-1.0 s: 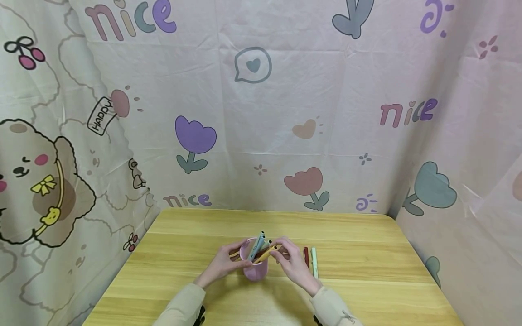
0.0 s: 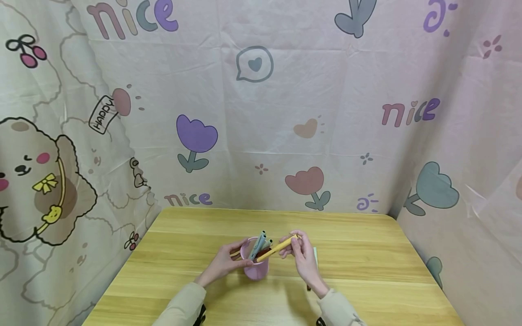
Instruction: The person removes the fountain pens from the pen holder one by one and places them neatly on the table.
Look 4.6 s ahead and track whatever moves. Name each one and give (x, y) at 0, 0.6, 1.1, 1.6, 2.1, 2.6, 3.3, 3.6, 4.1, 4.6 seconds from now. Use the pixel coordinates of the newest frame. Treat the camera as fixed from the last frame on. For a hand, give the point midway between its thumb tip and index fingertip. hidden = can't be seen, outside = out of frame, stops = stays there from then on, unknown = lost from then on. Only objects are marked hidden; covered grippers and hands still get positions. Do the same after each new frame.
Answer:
yellow fountain pen: (277, 248) (286, 246) (301, 248) (305, 254) (311, 255) (319, 257) (330, 263) (329, 266) (327, 269) (326, 270)
right hand: (286, 239) (292, 236) (307, 231) (309, 236) (318, 242) (321, 247) (327, 255) (324, 261) (322, 265) (320, 267)

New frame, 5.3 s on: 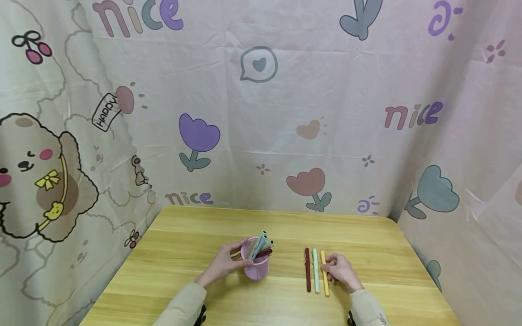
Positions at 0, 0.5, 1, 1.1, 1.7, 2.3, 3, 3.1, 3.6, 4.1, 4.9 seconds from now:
right hand: (320, 269) (319, 268) (320, 268) (320, 268) (319, 268) (319, 268) (320, 267) (319, 267) (320, 267) (318, 262) (284, 258)

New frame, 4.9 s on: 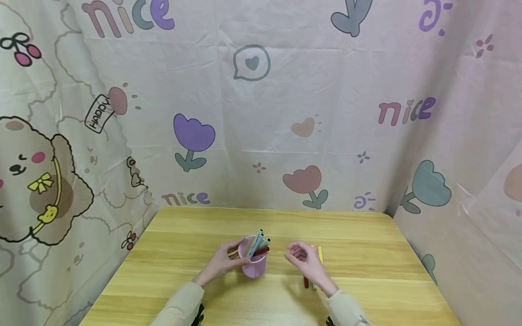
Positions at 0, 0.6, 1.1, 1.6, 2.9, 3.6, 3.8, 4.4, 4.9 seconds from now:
dark red fountain pen: (261, 252) (261, 252) (261, 251) (261, 252) (263, 252) (270, 248) (271, 248) (279, 245) (285, 246)
right hand: (281, 256) (265, 251) (260, 253) (257, 256) (263, 251) (272, 242) (272, 242) (281, 243) (290, 241)

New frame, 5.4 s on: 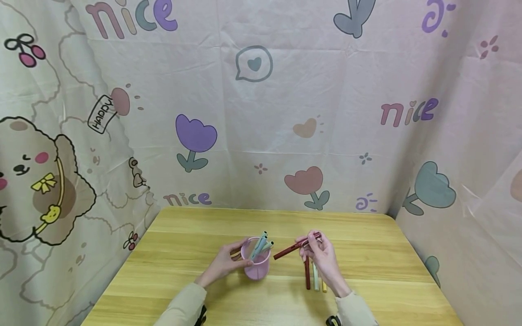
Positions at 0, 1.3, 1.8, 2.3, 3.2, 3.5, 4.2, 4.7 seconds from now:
dark red fountain pen: (296, 246) (326, 251) (331, 258) (333, 265) (333, 271) stops
right hand: (304, 239) (322, 242) (329, 250) (329, 258) (327, 267) stops

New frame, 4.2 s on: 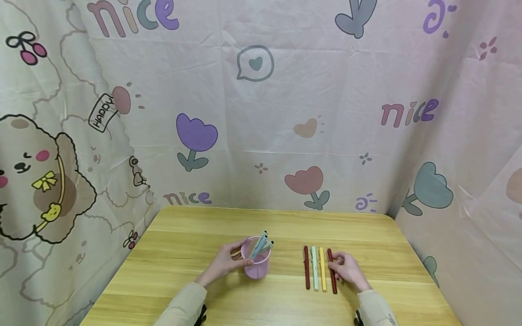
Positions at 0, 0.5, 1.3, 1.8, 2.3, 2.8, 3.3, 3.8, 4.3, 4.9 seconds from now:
right hand: (327, 265) (326, 265) (326, 265) (326, 265) (326, 265) (327, 262) (314, 252) (281, 248) (268, 246) (263, 249)

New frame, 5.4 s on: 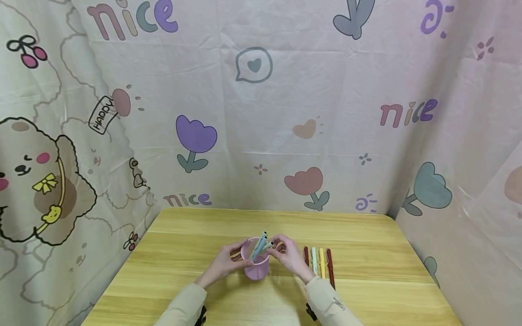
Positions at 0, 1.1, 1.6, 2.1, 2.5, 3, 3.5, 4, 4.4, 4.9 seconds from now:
pale green fountain pen: (264, 249) (269, 248) (272, 246) (276, 244) (282, 241) (297, 240) (308, 241) (317, 244) (329, 248) (337, 254)
right hand: (263, 250) (268, 247) (274, 245) (279, 240) (286, 237) (298, 236) (307, 238) (318, 242) (328, 243) (332, 245)

